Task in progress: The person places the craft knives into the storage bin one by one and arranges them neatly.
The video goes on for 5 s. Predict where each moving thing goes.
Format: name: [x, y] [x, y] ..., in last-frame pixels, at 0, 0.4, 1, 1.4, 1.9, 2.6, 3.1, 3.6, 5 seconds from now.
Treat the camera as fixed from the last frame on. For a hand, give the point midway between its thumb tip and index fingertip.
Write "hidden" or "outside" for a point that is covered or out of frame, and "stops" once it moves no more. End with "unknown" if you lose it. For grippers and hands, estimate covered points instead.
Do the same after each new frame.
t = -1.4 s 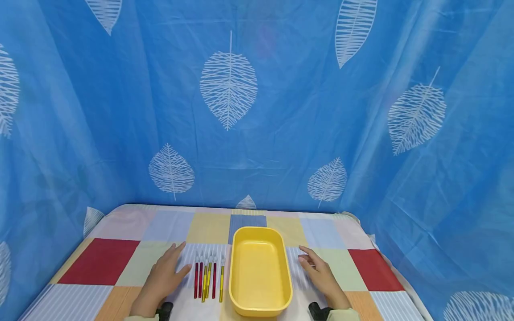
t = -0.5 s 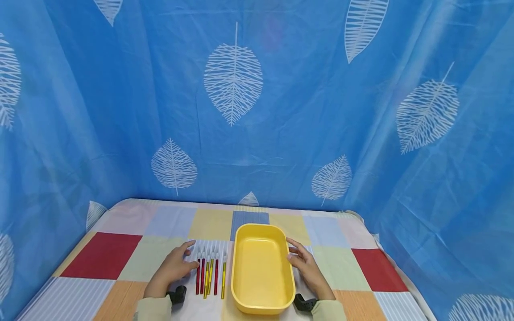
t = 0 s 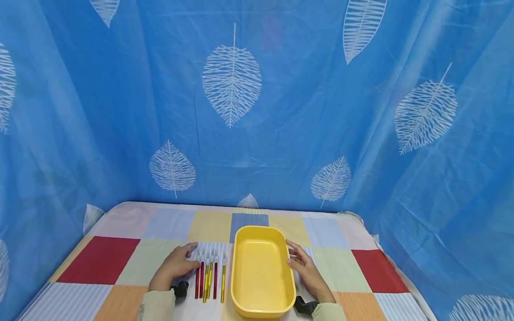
red craft knife: [198, 276] [198, 277] [194, 276] [196, 271] [200, 269] [211, 263] [220, 268] [225, 270] [254, 260]
left hand: [199, 256] [201, 258] [197, 255] [199, 249] [204, 245] [213, 241] [223, 245] [230, 245] [257, 237]

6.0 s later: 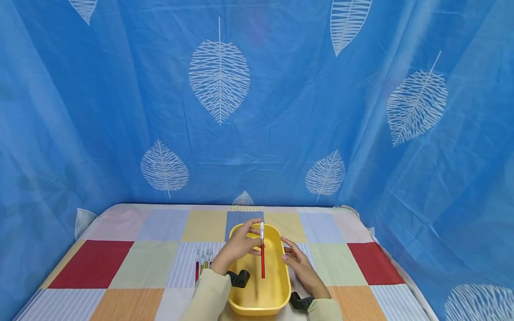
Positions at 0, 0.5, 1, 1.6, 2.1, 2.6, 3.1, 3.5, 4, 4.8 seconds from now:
red craft knife: [263, 251] [269, 251] [272, 253] [274, 258] [274, 263] stops
left hand: [265, 231] [271, 233] [273, 236] [275, 241] [275, 247] [276, 250] [275, 246] [278, 244] [279, 244] [267, 235]

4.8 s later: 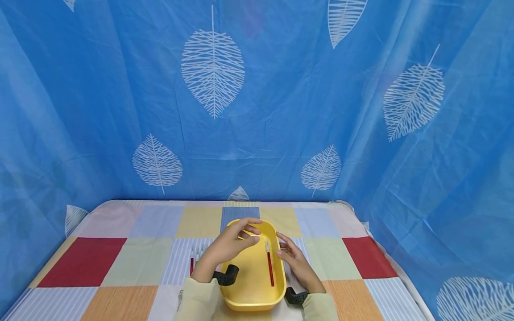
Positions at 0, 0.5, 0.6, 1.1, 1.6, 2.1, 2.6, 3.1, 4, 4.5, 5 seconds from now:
left hand: [262, 232] [249, 231] [247, 230] [233, 225] [216, 222] [204, 223] [196, 232] [190, 244] [194, 251] stops

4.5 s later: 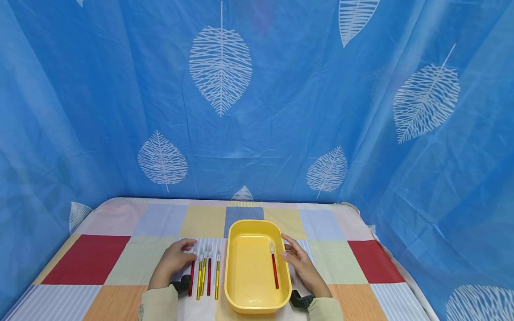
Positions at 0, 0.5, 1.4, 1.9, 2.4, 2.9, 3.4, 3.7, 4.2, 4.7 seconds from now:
red craft knife: [193, 272] [192, 270] [197, 258] [202, 251] [211, 248] [219, 249] [225, 252] [229, 253] [246, 253] [260, 251]
left hand: [196, 251] [195, 248] [197, 235] [203, 226] [212, 224] [219, 224] [228, 227] [232, 227] [249, 227] [263, 227]

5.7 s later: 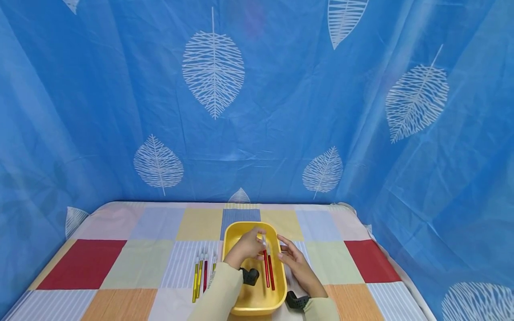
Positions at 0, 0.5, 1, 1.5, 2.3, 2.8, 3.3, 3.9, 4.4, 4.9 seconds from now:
left hand: [268, 241] [268, 247] [268, 248] [267, 249] [265, 243] [266, 240] [268, 238] [256, 231] [237, 226] [215, 223]

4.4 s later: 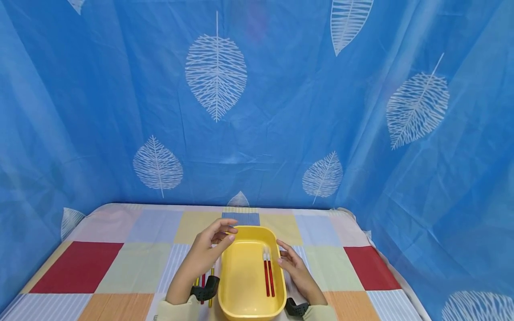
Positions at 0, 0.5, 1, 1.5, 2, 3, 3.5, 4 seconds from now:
left hand: [238, 230] [215, 226] [204, 229] [197, 236] [195, 244] [198, 259] stops

